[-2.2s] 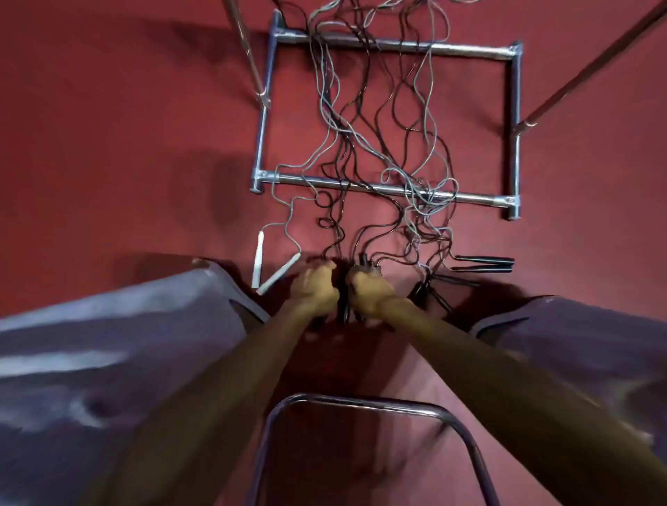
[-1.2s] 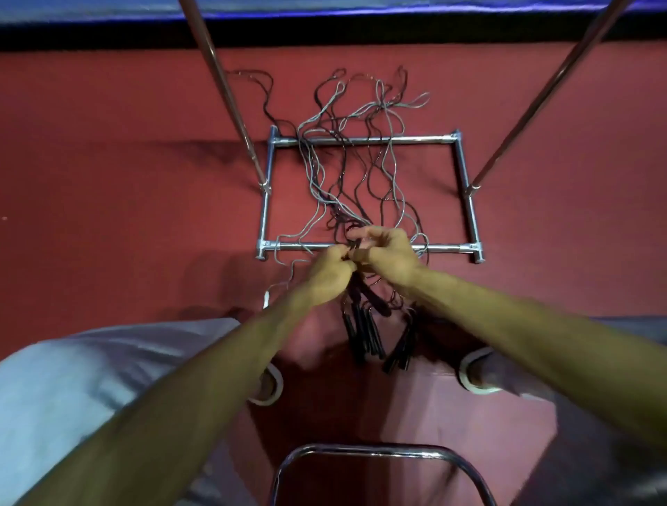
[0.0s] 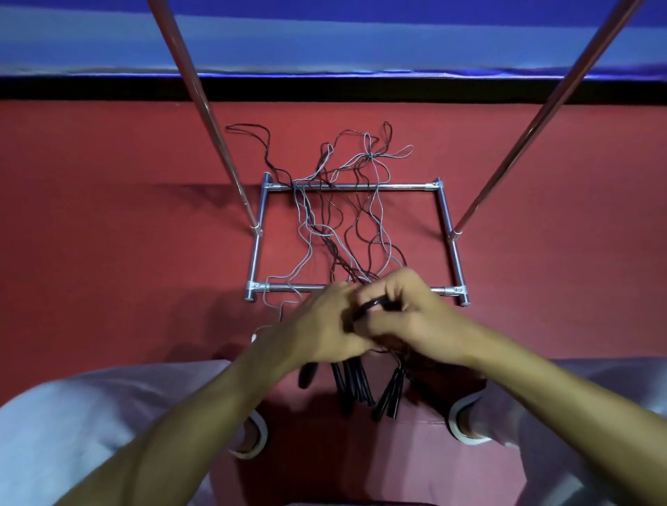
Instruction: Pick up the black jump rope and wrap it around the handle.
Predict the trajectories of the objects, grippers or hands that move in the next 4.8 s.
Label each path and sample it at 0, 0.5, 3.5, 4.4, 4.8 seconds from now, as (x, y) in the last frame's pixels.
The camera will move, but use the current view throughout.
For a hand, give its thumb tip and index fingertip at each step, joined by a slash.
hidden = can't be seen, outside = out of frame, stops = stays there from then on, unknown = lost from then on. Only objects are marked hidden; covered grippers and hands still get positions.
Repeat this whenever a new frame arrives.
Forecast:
black jump rope with thick handles: (354, 318) (372, 308) (258, 296) (318, 267) (342, 277)
left hand: (373, 331)/(376, 320) (410, 322)/(397, 327) (297, 241)/(295, 228) (328, 271)/(323, 287) (311, 266)/(331, 278)
right hand: (357, 329)/(387, 332) (385, 292)/(388, 298) (567, 148)/(563, 160) (378, 269)/(373, 261) (391, 255)/(396, 249)

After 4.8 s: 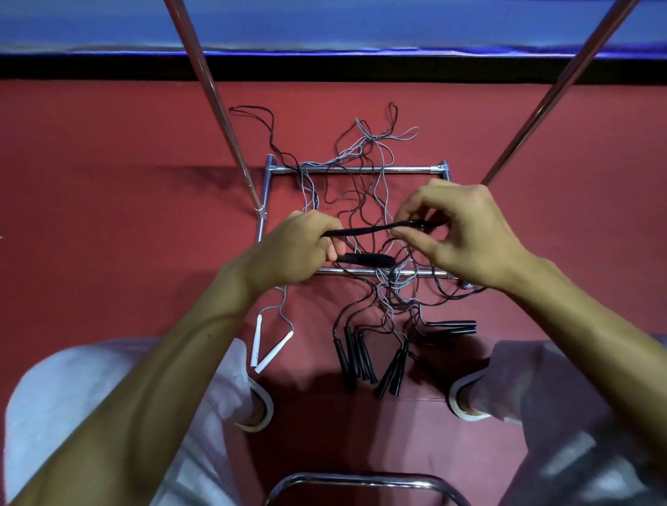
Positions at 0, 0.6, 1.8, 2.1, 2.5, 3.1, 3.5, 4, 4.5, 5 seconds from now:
black jump rope with thick handles: (349, 252) (343, 252) (345, 253) (356, 248) (361, 253) (359, 250) (364, 248) (362, 282) (378, 235) (350, 226)
left hand: (318, 242)/(337, 254) (325, 236)/(333, 249) (346, 253)/(346, 262) (367, 255)/(349, 266) (368, 255)/(348, 266) (378, 254)/(348, 261) (365, 251)/(354, 243) (383, 255)/(349, 269) (352, 190)/(343, 222) (301, 187)/(307, 226)
right hand: (398, 231)/(403, 225) (385, 239)/(392, 249) (423, 254)/(431, 246) (422, 244)/(451, 240) (391, 284)/(398, 213) (379, 259)/(386, 254) (366, 261)/(371, 256) (385, 244)/(394, 243) (390, 222)/(401, 236) (346, 247)/(337, 269)

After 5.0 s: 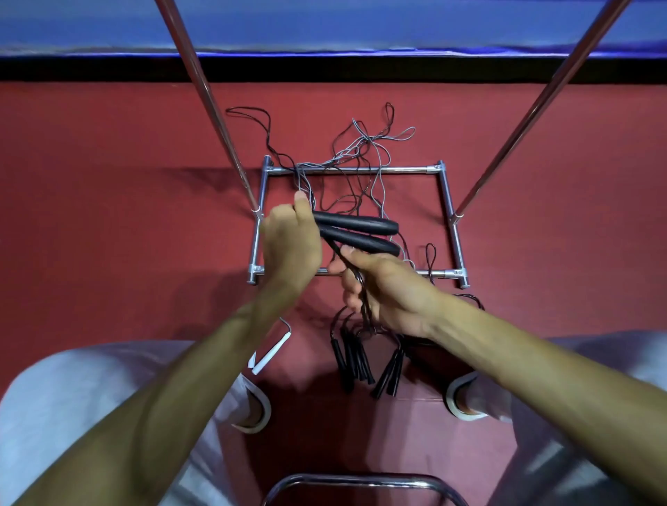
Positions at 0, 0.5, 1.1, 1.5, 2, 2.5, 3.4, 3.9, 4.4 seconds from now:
black jump rope with thick handles: (344, 230) (352, 290) (383, 267) (387, 274) (392, 262) (351, 200) (306, 187) (302, 196) (348, 246)
left hand: (295, 191)/(302, 229) (332, 234)/(316, 248) (364, 224)/(336, 261) (360, 225)/(357, 272) (369, 217)/(340, 256) (341, 224)/(323, 242) (301, 228)/(286, 224) (292, 232)/(280, 229) (318, 204)/(302, 228)
right hand: (340, 250)/(331, 273) (369, 283)/(386, 289) (371, 243)/(387, 269) (362, 234)/(378, 255) (366, 219)/(377, 238) (365, 228)/(370, 245) (372, 235)/(378, 251) (371, 240)/(365, 266) (365, 247)/(375, 274)

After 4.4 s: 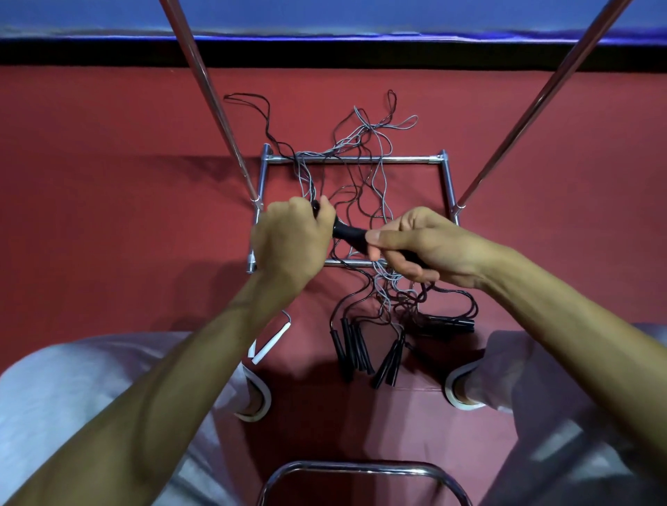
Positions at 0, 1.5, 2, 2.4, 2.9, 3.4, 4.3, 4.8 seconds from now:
black jump rope with thick handles: (350, 236) (383, 258) (380, 233) (352, 186) (317, 179) (312, 172) (312, 181) (323, 198)
left hand: (320, 192)/(303, 217) (361, 210)/(351, 248) (344, 194)/(326, 224) (346, 226)/(326, 233) (314, 218)/(296, 218) (306, 209)/(291, 209) (302, 220)/(286, 215) (310, 235)/(297, 229)
right hand: (368, 237)/(378, 264) (366, 225)/(373, 241) (372, 215)/(384, 225) (374, 216)/(384, 219) (376, 211)/(384, 214) (389, 212)/(387, 214) (369, 229)/(359, 236) (380, 232)/(377, 248)

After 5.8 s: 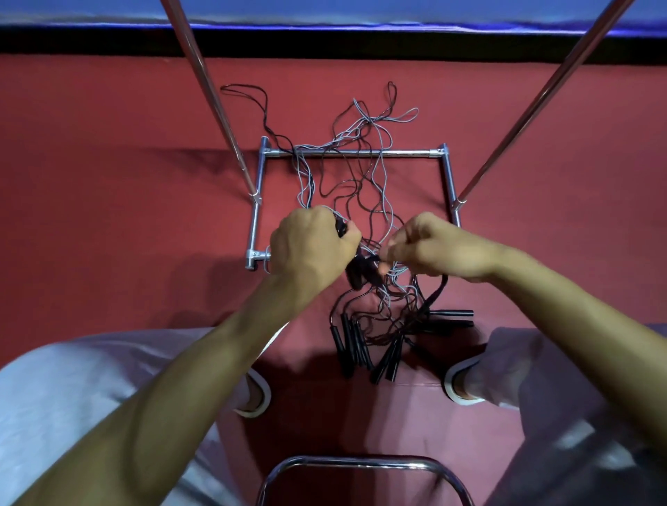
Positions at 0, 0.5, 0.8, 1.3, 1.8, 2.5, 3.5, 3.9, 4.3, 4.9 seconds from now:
black jump rope with thick handles: (360, 263) (359, 281) (390, 250) (396, 252) (394, 247) (330, 178) (318, 165) (319, 176) (320, 175) (351, 211)
left hand: (347, 217)/(324, 241) (350, 244)/(323, 253) (363, 213)/(337, 234) (367, 208)/(341, 253) (368, 201)/(345, 244) (321, 221)/(303, 223) (310, 213)/(290, 211) (308, 218)/(291, 217) (306, 217)/(295, 213) (313, 178)/(306, 221)
right hand: (381, 257)/(386, 269) (384, 258)/(390, 263) (390, 225)/(401, 244) (381, 219)/(396, 240) (380, 215)/(399, 236) (391, 214)/(395, 212) (400, 203)/(392, 216) (385, 217)/(394, 229) (389, 210)/(380, 234) (382, 219)/(390, 240)

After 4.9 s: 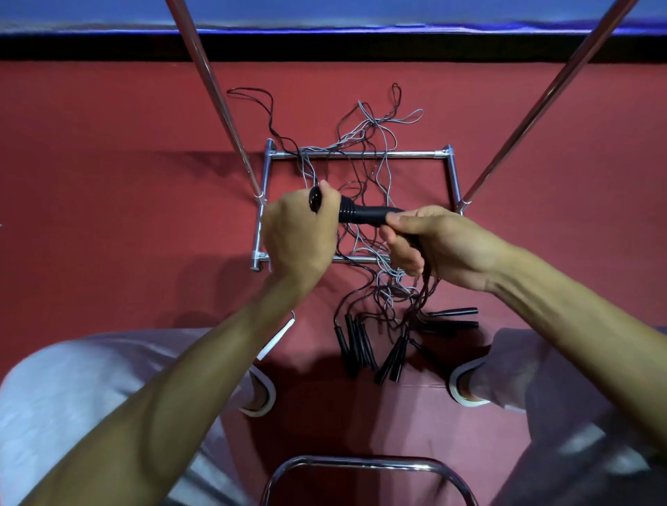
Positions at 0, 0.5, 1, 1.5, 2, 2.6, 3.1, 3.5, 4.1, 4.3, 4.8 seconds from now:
black jump rope with thick handles: (354, 213) (355, 269) (383, 263) (386, 258) (380, 233) (392, 240) (352, 194) (326, 175) (324, 173) (323, 167) (324, 176)
left hand: (318, 181)/(311, 223) (339, 214)/(318, 230) (355, 222)/(332, 243) (358, 217)/(327, 248) (357, 185)/(332, 233) (361, 201)/(336, 229) (336, 223)/(315, 235) (315, 209)/(294, 218) (313, 210)/(290, 216) (313, 206)/(290, 213) (310, 217)/(291, 218)
right hand: (386, 221)/(393, 242) (385, 262)/(385, 258) (397, 236)/(418, 249) (386, 242)/(397, 259) (380, 208)/(388, 229) (383, 214)/(404, 246) (379, 212)/(388, 230) (389, 213)/(391, 216) (396, 212)/(394, 213) (402, 199)/(389, 196) (396, 218)/(400, 218)

